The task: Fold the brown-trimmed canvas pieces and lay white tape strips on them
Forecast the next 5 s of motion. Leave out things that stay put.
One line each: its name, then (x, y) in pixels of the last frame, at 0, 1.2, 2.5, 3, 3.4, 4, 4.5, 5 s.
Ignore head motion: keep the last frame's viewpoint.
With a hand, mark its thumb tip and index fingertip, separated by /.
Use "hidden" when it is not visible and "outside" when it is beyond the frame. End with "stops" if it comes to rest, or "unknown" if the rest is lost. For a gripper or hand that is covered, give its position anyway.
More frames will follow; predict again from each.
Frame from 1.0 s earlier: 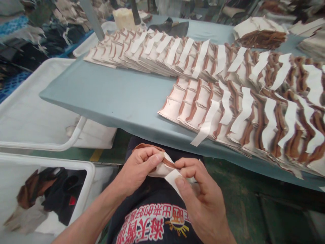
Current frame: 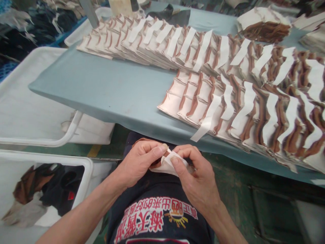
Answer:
brown-trimmed canvas piece: (158, 165) (158, 164) (153, 152) (155, 154) (159, 164) (157, 148) (154, 144) (158, 149)
white tape strip: (172, 159) (171, 159) (172, 165) (171, 162) (176, 195) (168, 192) (167, 189) (172, 201)
left hand: (169, 147)/(163, 165) (167, 146)/(159, 164) (165, 159)/(169, 163) (167, 155)/(167, 158) (165, 160)/(168, 163) (157, 163)/(159, 167) (155, 161)/(165, 163) (166, 169)/(176, 169)
right hand: (174, 157)/(176, 165) (171, 156)/(174, 162) (167, 151)/(172, 162) (170, 146)/(172, 160) (183, 146)/(184, 148) (164, 163)/(177, 168) (165, 163)/(174, 167) (173, 167)/(172, 172)

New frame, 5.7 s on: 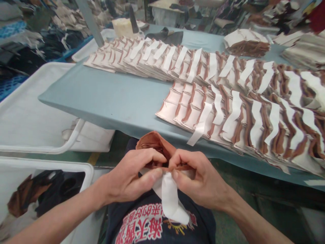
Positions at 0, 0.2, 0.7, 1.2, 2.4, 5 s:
brown-trimmed canvas piece: (158, 155) (159, 156) (164, 154) (166, 177) (111, 177) hidden
white tape strip: (171, 201) (170, 203) (166, 203) (159, 230) (124, 156) hidden
left hand: (157, 168)/(163, 170) (164, 170)/(153, 180) (172, 178)/(151, 180) (155, 195)/(138, 198) (88, 123)/(87, 148) unknown
right hand: (175, 175)/(175, 178) (175, 174)/(173, 179) (170, 175)/(169, 181) (172, 188)/(178, 186) unknown

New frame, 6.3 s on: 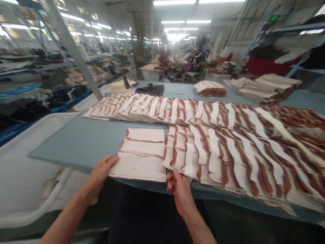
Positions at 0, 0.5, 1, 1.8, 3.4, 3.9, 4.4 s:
brown-trimmed canvas piece: (141, 156) (107, 196) (157, 233) outside hidden hidden (148, 213)
white tape strip: (189, 161) (189, 161) (189, 161) (189, 161) (189, 161) (189, 161) (188, 169)
left hand: (122, 158)/(118, 165) (74, 199)/(78, 214) (137, 236)/(137, 240) (147, 239)/outside unknown
right hand: (175, 169)/(169, 177) (130, 222)/(121, 211) outside (151, 242)/(160, 243) unknown

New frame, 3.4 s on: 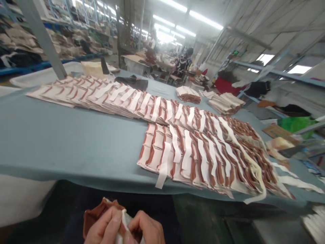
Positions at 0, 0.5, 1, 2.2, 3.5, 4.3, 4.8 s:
brown-trimmed canvas piece: hidden hidden (113, 221) (152, 204) outside outside (120, 233)
white tape strip: (164, 165) (164, 165) (163, 169) (161, 168) (134, 199) (145, 241) (133, 237)

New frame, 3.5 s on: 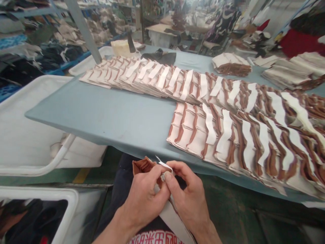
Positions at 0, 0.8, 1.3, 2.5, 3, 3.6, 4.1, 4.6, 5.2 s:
brown-trimmed canvas piece: (165, 203) (158, 203) (157, 188) (145, 186) (146, 185) (147, 191) (156, 207) (155, 209) (150, 204)
white tape strip: (165, 167) (176, 199) (166, 193) (163, 182) (164, 180) (164, 194) (167, 215) (165, 231) (154, 229)
left hand: (164, 178)/(171, 178) (147, 191)/(147, 204) (155, 173)/(155, 193) (157, 182)/(160, 185) (154, 180)/(156, 189) (150, 191)/(156, 197) (152, 194)/(149, 200) (150, 204)/(159, 215) (141, 199)/(150, 207)
right hand: (166, 173)/(164, 169) (185, 197)/(183, 212) (170, 189)/(170, 203) (162, 178)/(161, 188) (161, 179)/(163, 190) (157, 183)/(163, 188) (154, 178)/(166, 190) (153, 209)/(159, 187) (147, 211)/(167, 208)

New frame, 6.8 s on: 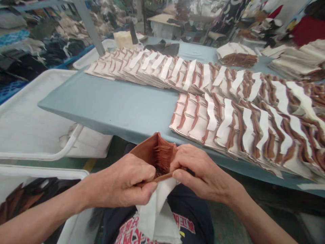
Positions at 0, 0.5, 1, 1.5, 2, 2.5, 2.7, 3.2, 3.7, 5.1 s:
brown-trimmed canvas piece: (158, 182) (152, 177) (175, 189) (165, 191) (161, 189) (160, 191) (161, 191) (163, 194) (166, 191) (161, 186)
white tape strip: (151, 210) (130, 189) hidden hidden hidden hidden hidden hidden hidden hidden
left hand: (150, 180)/(135, 189) (140, 166)/(122, 173) (171, 160)/(177, 166) (171, 158)/(165, 168) (165, 155)/(160, 166) (167, 157)/(162, 169) (169, 157)/(161, 171) (168, 168)/(166, 176) (164, 166)/(167, 176) (158, 157)/(160, 164)
right hand: (172, 172)/(175, 179) (177, 172)/(182, 179) (180, 168)/(191, 170) (180, 169)/(179, 163) (174, 163)/(173, 159) (173, 160)/(176, 165) (174, 162)/(177, 166) (174, 168)/(179, 173) (178, 166)/(180, 171) (171, 161)/(175, 166)

